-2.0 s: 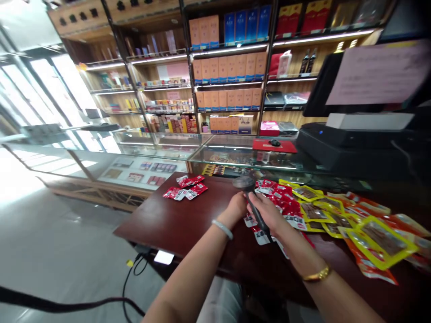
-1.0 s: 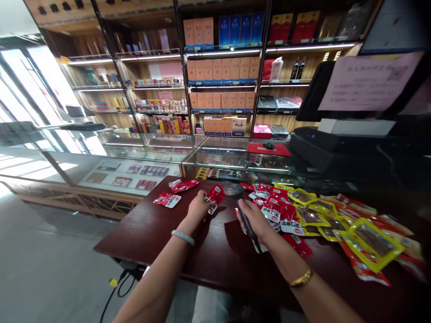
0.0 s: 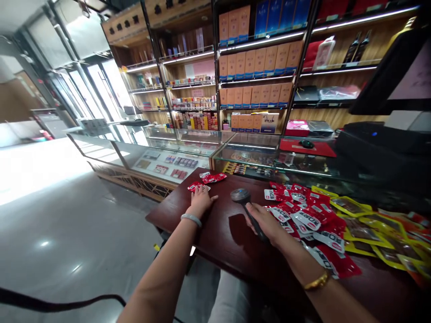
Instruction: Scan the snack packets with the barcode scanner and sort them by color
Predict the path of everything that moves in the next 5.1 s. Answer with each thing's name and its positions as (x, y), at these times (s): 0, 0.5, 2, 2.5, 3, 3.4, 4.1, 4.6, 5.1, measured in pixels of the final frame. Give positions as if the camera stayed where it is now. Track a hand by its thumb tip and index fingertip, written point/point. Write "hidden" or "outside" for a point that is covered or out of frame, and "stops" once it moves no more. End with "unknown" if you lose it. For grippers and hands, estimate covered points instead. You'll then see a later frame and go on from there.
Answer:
black handheld barcode scanner: (247, 208) (256, 209) (285, 207) (267, 202) (280, 209) (290, 216) (290, 214) (293, 216) (306, 221)
red and white snack packet: (197, 188) (227, 201) hidden hidden hidden hidden hidden hidden hidden
red and white snack packet: (214, 179) (214, 179) (214, 179) (224, 179) (240, 198) (255, 202) hidden hidden hidden
red and white snack packet: (205, 175) (205, 175) (205, 175) (205, 175) (205, 175) (205, 175) (213, 177) (238, 187) (247, 191)
left hand: (217, 196)/(208, 188) (229, 207)/(219, 199) (259, 189)/(256, 184) (234, 187)/(228, 180) (240, 200)/(232, 191) (252, 203)/(246, 197) (233, 180)/(224, 173) (246, 195)/(240, 194) (248, 198)/(240, 189)
right hand: (246, 203)/(248, 213) (255, 203)/(256, 213) (285, 200)/(285, 212) (267, 198)/(267, 209) (279, 204)/(279, 217) (290, 209)/(291, 223) (291, 208)/(290, 219) (293, 212)/(291, 222) (307, 215)/(304, 226)

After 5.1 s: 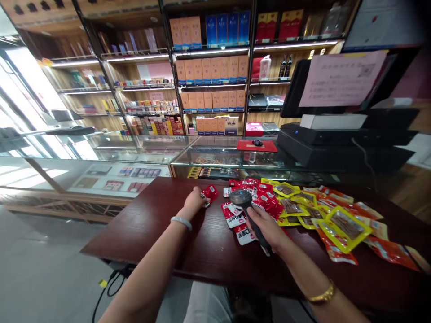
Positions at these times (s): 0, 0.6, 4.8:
black handheld barcode scanner: (248, 213) (265, 210) (308, 235)
red and white snack packet: (209, 195) (238, 194) hidden
left hand: (208, 201)/(201, 194) (241, 199)/(234, 193) (255, 192)/(246, 184)
right hand: (247, 207)/(248, 218) (266, 205)/(265, 216) (312, 234)/(303, 239)

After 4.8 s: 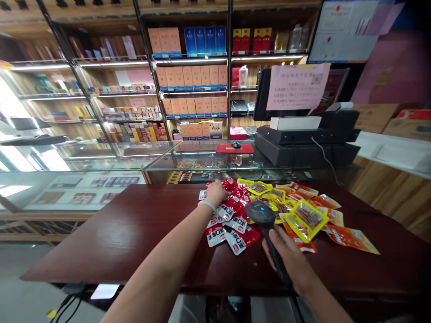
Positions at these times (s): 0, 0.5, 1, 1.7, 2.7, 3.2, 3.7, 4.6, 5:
black handheld barcode scanner: (267, 230) (205, 189) (204, 202) (200, 204) (211, 195) (210, 197) (210, 197) (208, 198) (213, 193)
red and white snack packet: hidden (175, 189) (176, 192) (177, 192) (156, 193) stops
red and white snack packet: hidden hidden hidden hidden hidden (192, 199) (183, 192) (179, 190) (157, 204)
left hand: (230, 194)/(222, 186) (178, 192)/(172, 192) (178, 195)/(172, 195) (177, 196)/(172, 195) (203, 196)/(201, 193) (192, 201)/(186, 197) (179, 197)/(174, 195) (175, 195)/(170, 194) (180, 193)/(174, 186)
right hand: (268, 228)/(265, 234) (202, 186)/(207, 195) (203, 200)/(201, 204) (199, 204)/(201, 209) (210, 192)/(213, 200) (208, 193)/(212, 202) (209, 194)/(212, 203) (208, 196)/(211, 205) (213, 190)/(216, 199)

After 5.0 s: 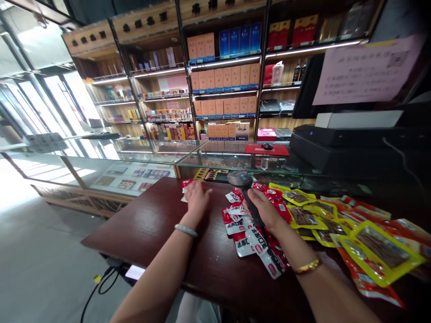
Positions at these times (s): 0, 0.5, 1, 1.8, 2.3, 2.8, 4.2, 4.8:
red and white snack packet: (187, 196) (170, 196) stops
red and white snack packet: hidden (231, 193) (218, 188) (192, 195) stops
red and white snack packet: hidden hidden hidden hidden (229, 199) (220, 190) (178, 192) (178, 192)
red and white snack packet: hidden hidden hidden hidden hidden hidden (226, 205) (214, 188)
left hand: (208, 189)/(202, 181) (233, 201)/(227, 193) (221, 196)/(214, 194) (225, 192)/(217, 192) (232, 200)/(226, 197) (224, 192)/(220, 191) (228, 209)/(220, 201) (217, 193)/(208, 190)

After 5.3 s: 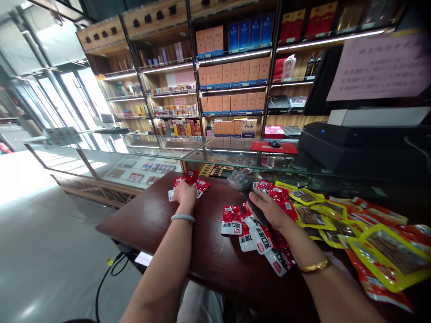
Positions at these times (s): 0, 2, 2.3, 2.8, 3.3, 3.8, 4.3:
black handheld barcode scanner: (248, 193) (256, 189) (253, 191) (247, 196) (240, 202) (252, 192) (252, 192)
red and white snack packet: (232, 221) (196, 185) (199, 190) hidden hidden hidden hidden
red and white snack packet: (247, 239) (247, 239) (247, 235) (220, 192) (216, 192) hidden hidden
red and white snack packet: hidden hidden hidden hidden hidden (248, 218) (232, 201)
left hand: (194, 183)/(184, 180) (205, 180)/(202, 176) (240, 228)/(238, 217) (213, 180)/(212, 184) (209, 180)/(212, 183) (233, 192)/(229, 195) (232, 190)/(227, 192)
right hand: (248, 193)/(250, 201) (258, 189)/(258, 197) (255, 190)/(253, 198) (248, 197)/(246, 202) (242, 204)/(239, 208) (254, 194)/(253, 201) (254, 194)/(251, 200)

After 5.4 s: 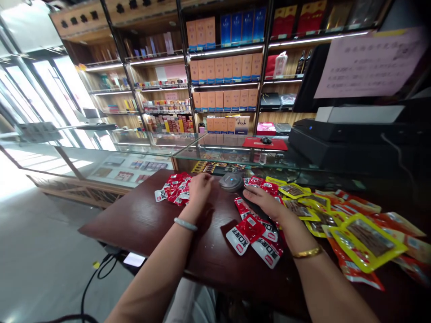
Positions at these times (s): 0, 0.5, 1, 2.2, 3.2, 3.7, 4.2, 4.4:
black handheld barcode scanner: (241, 190) (243, 189) (233, 197) (256, 187) (248, 188) (235, 194) (267, 178) (272, 176)
red and white snack packet: (242, 236) (242, 236) (242, 236) (242, 236) (218, 188) (192, 177) hidden hidden
left hand: (210, 180)/(209, 178) (236, 197)/(233, 195) unknown
right hand: (242, 192)/(238, 196) (244, 190)/(243, 198) (233, 198)/(229, 202) (259, 187)/(259, 195) (250, 189)/(249, 194) (236, 195)/(235, 201) (266, 173)/(267, 186) (273, 170)/(272, 183)

